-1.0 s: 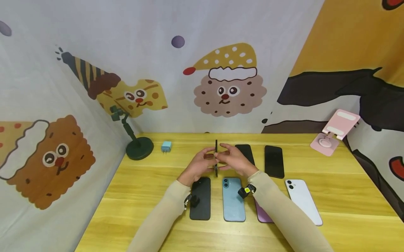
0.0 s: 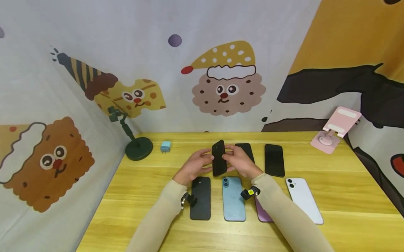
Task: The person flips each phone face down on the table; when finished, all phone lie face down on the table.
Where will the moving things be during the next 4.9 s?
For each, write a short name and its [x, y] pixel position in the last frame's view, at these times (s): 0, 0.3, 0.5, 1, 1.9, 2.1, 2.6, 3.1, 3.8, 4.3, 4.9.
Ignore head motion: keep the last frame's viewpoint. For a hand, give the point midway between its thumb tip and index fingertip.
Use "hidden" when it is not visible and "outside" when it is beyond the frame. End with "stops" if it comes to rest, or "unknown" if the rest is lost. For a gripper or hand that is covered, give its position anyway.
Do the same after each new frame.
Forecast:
left hand: [213, 154] [211, 153] [210, 153] [210, 155] [209, 155] [209, 156] [208, 156] [209, 155] [220, 153] [231, 153] [239, 154]
right hand: [223, 151] [223, 150] [222, 150] [224, 152] [223, 156] [224, 156] [225, 158] [225, 157] [238, 153] [247, 149] [251, 150]

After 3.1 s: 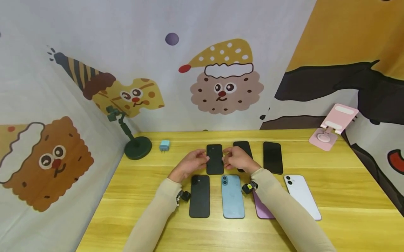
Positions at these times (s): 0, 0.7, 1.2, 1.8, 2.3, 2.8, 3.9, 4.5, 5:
left hand: [208, 154] [218, 152] [229, 151] [237, 153] [239, 152] [235, 151] [244, 151] [237, 152] [235, 152]
right hand: [224, 156] [237, 151] [246, 147] [250, 148] [250, 149] [246, 151] [242, 148] [246, 147] [245, 146]

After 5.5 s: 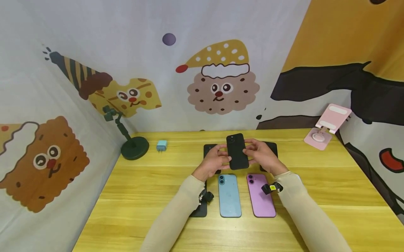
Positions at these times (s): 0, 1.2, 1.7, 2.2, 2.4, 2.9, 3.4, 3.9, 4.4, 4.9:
left hand: [231, 152] [232, 156] [230, 157] [232, 157] [235, 156] [246, 153] [259, 155] [267, 157] [267, 156] [267, 154]
right hand: [244, 145] [245, 152] [244, 153] [245, 154] [246, 153] [255, 151] [269, 152] [277, 154] stops

